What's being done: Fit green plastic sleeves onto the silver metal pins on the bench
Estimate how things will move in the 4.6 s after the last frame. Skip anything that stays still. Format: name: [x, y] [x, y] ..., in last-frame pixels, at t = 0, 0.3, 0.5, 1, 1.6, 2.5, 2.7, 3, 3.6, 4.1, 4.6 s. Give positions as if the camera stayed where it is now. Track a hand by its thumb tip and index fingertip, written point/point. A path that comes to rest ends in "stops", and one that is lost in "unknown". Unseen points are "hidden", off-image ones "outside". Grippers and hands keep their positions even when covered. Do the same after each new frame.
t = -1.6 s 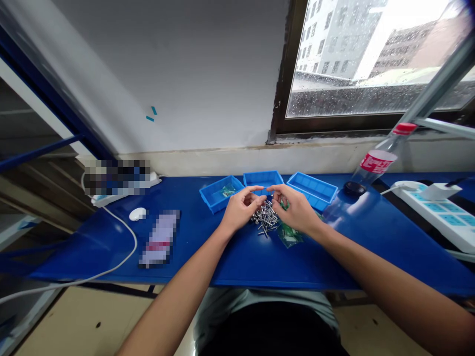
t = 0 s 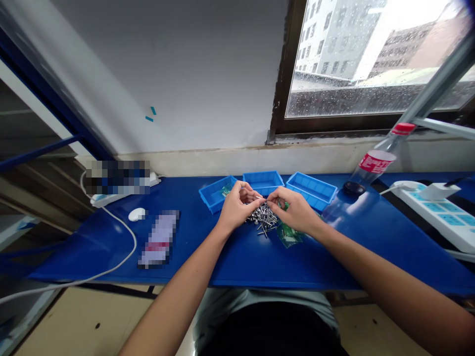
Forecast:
silver metal pin: [265, 201] [266, 196] [266, 198] [275, 185] [284, 171] [261, 183] stops
small clear bag of green sleeves: hidden hidden hidden hidden hidden hidden hidden [277, 199] [272, 187] [267, 196] [269, 199]
left hand: [266, 202]/[252, 193] [268, 201]/[265, 198] [265, 201]/[268, 201] [253, 198]/[258, 195] [251, 194]/[254, 187] [251, 192]/[256, 184] [257, 194]/[261, 191] [256, 196]/[261, 194] [268, 203]/[268, 186] [264, 200]/[261, 182] [269, 211]/[273, 196]
right hand: [271, 203]/[270, 205] [269, 201]/[266, 204] [267, 202]/[267, 204] [275, 189]/[273, 192] [284, 179]/[284, 182] [273, 203]/[272, 200] [275, 203]/[273, 201] [280, 201]/[274, 198] [283, 192]/[276, 188] [269, 202]/[269, 185] [274, 193]/[269, 186]

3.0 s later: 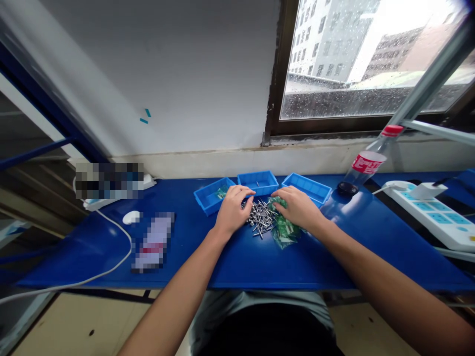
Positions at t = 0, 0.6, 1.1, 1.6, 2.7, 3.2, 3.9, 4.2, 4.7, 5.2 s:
small clear bag of green sleeves: [273, 201] [267, 188] [262, 198] [264, 201] [262, 197] stops
left hand: [252, 198]/[256, 195] [263, 205]/[264, 188] [259, 202]/[256, 184] [264, 212]/[268, 197] [264, 209]/[265, 195] [262, 202]/[258, 187] [261, 200]/[261, 191] [259, 201]/[264, 199] [258, 198]/[260, 194] [255, 199]/[259, 201]
right hand: [275, 203]/[270, 200] [277, 193]/[271, 189] [264, 203]/[264, 186] [269, 194]/[264, 187] [271, 191]/[264, 193] [265, 199]/[268, 195] [266, 200]/[266, 198] [267, 195]/[268, 188] [266, 199]/[264, 194] [270, 197]/[267, 197]

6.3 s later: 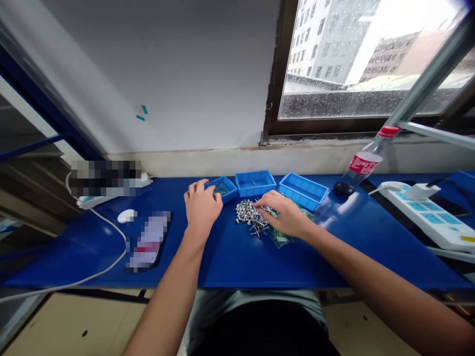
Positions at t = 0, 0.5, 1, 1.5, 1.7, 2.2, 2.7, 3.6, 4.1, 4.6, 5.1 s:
silver metal pin: hidden hidden [256, 214] [262, 202] [260, 200] [260, 199] [256, 201] [257, 203] [256, 200] stops
left hand: [213, 192]/[217, 186] [231, 191]/[236, 186] [248, 201]/[254, 200] [256, 208]/[260, 202] [254, 202]/[258, 197] [259, 205]/[259, 193] [257, 205]/[260, 194] [258, 203]/[253, 183] [258, 201]/[253, 204] [257, 200]/[258, 201] [260, 204]/[261, 202]
right hand: [261, 211]/[253, 210] [257, 219]/[256, 222] [261, 218]/[260, 221] [265, 204]/[270, 198] [264, 204]/[269, 197] [263, 209]/[260, 198] [259, 208]/[255, 203] [260, 206]/[259, 208] [258, 206]/[258, 206] [258, 206]/[253, 207] [258, 206]/[260, 208]

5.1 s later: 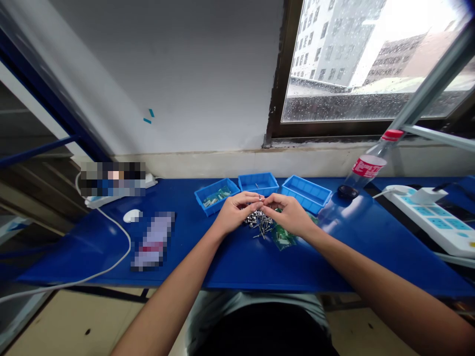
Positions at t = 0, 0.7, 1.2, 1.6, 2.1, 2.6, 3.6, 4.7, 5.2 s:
silver metal pin: [263, 201] [265, 183] [260, 186] stops
silver metal pin: hidden hidden hidden hidden hidden [255, 209] [261, 200] stops
left hand: [263, 206]/[264, 204] [256, 209]/[260, 205] [241, 204]/[254, 198] [246, 203]/[255, 199] [249, 204]/[256, 201] [251, 206]/[257, 203] [258, 204]/[261, 194] [257, 205]/[259, 194] [260, 206]/[262, 203]
right hand: [261, 207]/[263, 209] [268, 191]/[268, 196] [261, 208]/[256, 208] [255, 219]/[250, 221] [259, 216]/[250, 220] [261, 215]/[254, 218] [265, 206]/[261, 201] [263, 207]/[260, 203] [263, 207]/[260, 205]

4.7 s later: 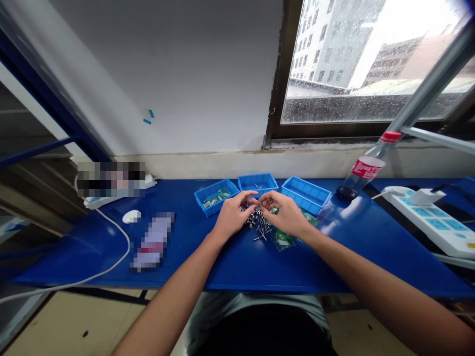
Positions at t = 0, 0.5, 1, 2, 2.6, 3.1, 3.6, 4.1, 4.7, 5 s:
silver metal pin: [259, 203] [259, 204] [259, 203] [259, 201] [270, 194] hidden hidden hidden hidden hidden
silver metal pin: hidden hidden hidden hidden hidden hidden hidden [250, 209] [252, 206] [258, 203]
left hand: [256, 206]/[259, 194] [259, 207]/[261, 204] [256, 208]/[260, 204] [256, 205]/[259, 199] [260, 206]/[259, 204] [256, 213]/[258, 207] [255, 213]/[256, 210] [251, 212]/[253, 212] [252, 209]/[254, 207] [261, 206]/[256, 203]
right hand: [263, 208]/[259, 204] [262, 208]/[260, 206] [261, 208]/[262, 207] [259, 207]/[261, 203] [275, 198]/[268, 197] [286, 193]/[285, 190] [285, 196]/[282, 190] [283, 193]/[278, 186] [266, 206]/[260, 203] [262, 209]/[261, 208]

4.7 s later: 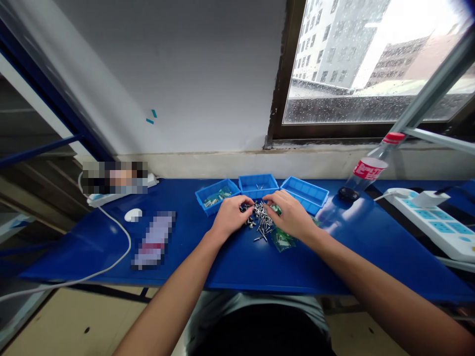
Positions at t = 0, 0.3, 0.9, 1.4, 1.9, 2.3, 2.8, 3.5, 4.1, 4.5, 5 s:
silver metal pin: [253, 206] [259, 203] stops
left hand: [253, 208]/[255, 207] [261, 206]/[257, 203] [263, 207]/[262, 201] [258, 210]/[261, 207] [258, 209]/[262, 208] [262, 207]/[262, 203] [260, 209]/[264, 207] [260, 208]/[262, 204] [260, 212]/[264, 208] [258, 210]/[263, 209] [262, 207]/[264, 211]

